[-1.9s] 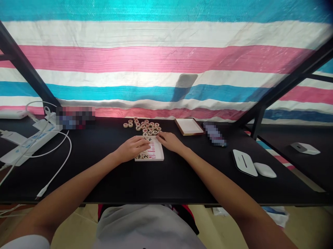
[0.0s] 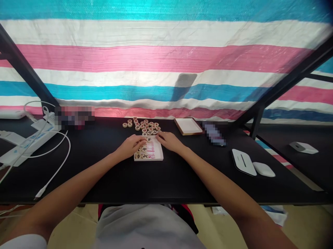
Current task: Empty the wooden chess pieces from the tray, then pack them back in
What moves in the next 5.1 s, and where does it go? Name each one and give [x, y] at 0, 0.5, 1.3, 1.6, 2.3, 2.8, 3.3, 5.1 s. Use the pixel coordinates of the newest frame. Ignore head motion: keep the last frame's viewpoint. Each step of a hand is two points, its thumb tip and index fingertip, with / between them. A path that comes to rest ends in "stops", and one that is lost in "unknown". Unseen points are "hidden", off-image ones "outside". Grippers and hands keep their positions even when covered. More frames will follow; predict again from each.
round wooden chess piece: hidden [144, 144] [145, 145] [147, 149] [149, 153] [150, 155] stops
left hand: [145, 142]/[147, 143] [141, 136]/[143, 139] [146, 149]/[149, 143] [148, 154]/[148, 153] [150, 157]/[153, 157] [150, 160]/[152, 159] [149, 155]/[152, 152] [139, 140]/[139, 135]

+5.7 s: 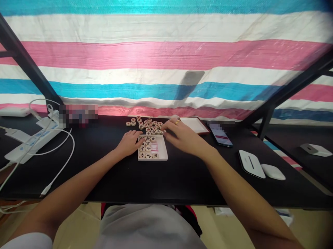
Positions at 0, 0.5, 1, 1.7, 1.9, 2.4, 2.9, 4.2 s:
round wooden chess piece: [164, 132] [164, 132] [164, 132] [165, 132] [164, 132] [160, 138] stops
round wooden chess piece: [158, 131] [158, 131] [158, 131] [158, 131] [158, 131] [158, 131] [158, 131] [165, 135]
right hand: [167, 135]/[161, 133] [166, 135]/[165, 132] [164, 135]/[164, 134] [166, 134]/[161, 129] [164, 135]/[162, 129] [161, 142]/[159, 140] [167, 134]/[160, 133] [164, 137]/[163, 135]

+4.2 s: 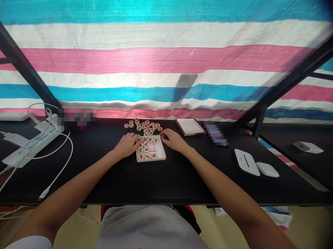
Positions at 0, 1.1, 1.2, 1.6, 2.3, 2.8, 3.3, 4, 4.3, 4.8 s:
round wooden chess piece: [162, 136] [157, 144] stops
round wooden chess piece: [145, 133] [145, 133] [145, 133] [145, 133] [141, 135] [135, 136] [134, 134] [135, 135] [136, 133] [136, 132]
left hand: [141, 141]/[141, 137] [141, 141]/[141, 137] [141, 141]/[141, 137] [142, 140]/[142, 137] [134, 137]/[143, 134] [136, 139]/[136, 138] [135, 137]/[136, 132] [133, 137]/[139, 137] [136, 135]/[140, 129] [137, 135]/[139, 133]
right hand: [161, 138]/[160, 136] [156, 149]/[156, 147] [158, 148]/[156, 147] [159, 140]/[156, 140] stops

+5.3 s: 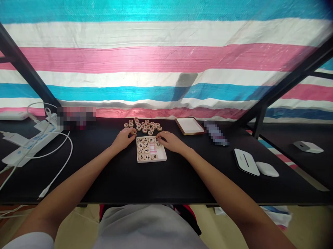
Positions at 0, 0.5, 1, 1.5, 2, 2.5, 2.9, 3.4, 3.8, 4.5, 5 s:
round wooden chess piece: [134, 131] [134, 132] [135, 132] [134, 130] [136, 131] [134, 130] [136, 130] [135, 130] [135, 132] [149, 146] [151, 146]
left hand: [135, 135]/[136, 134] [136, 135]/[138, 133] [137, 134]/[139, 131] [136, 132]/[137, 131] [138, 134]/[137, 134] [136, 130]/[137, 131] [137, 130]/[137, 129] [136, 130]/[136, 129] [136, 130]/[136, 129] [150, 151]/[150, 148] [152, 149]/[153, 149]

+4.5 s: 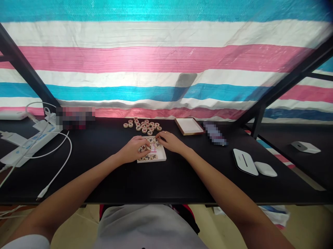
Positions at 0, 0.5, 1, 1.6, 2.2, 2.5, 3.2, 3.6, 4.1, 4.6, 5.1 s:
round wooden chess piece: [138, 128] [138, 128] [138, 128] [138, 128] [138, 128] [138, 128] [137, 132] [135, 134] [133, 131] [135, 131] [148, 148]
left hand: [149, 151]/[149, 148] [152, 149]/[153, 148] [151, 152]/[156, 150] [151, 152]/[154, 150] [135, 135]/[138, 130] [134, 136]/[138, 128] [134, 135]/[138, 132] [136, 136]/[137, 135] [134, 132]/[136, 127] [136, 133]/[138, 127] [152, 152]/[151, 150]

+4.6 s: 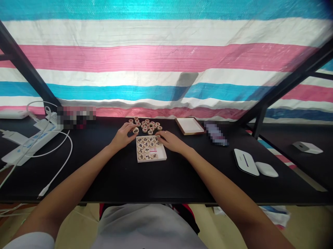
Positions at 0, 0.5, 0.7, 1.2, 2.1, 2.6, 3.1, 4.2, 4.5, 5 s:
round wooden chess piece: [135, 130] [149, 147] [153, 151] stops
round wooden chess piece: [131, 124] [131, 124] [131, 124] [131, 124] [131, 124] [131, 125] [131, 127] [134, 133] stops
left hand: [137, 133]/[138, 127] [152, 151]/[151, 149] [154, 154]/[154, 152] [153, 153]/[155, 153] [137, 134]/[136, 126] [136, 134]/[135, 126] [133, 133]/[135, 127] [134, 134]/[138, 134] [133, 135]/[138, 133] [132, 135]/[138, 136]

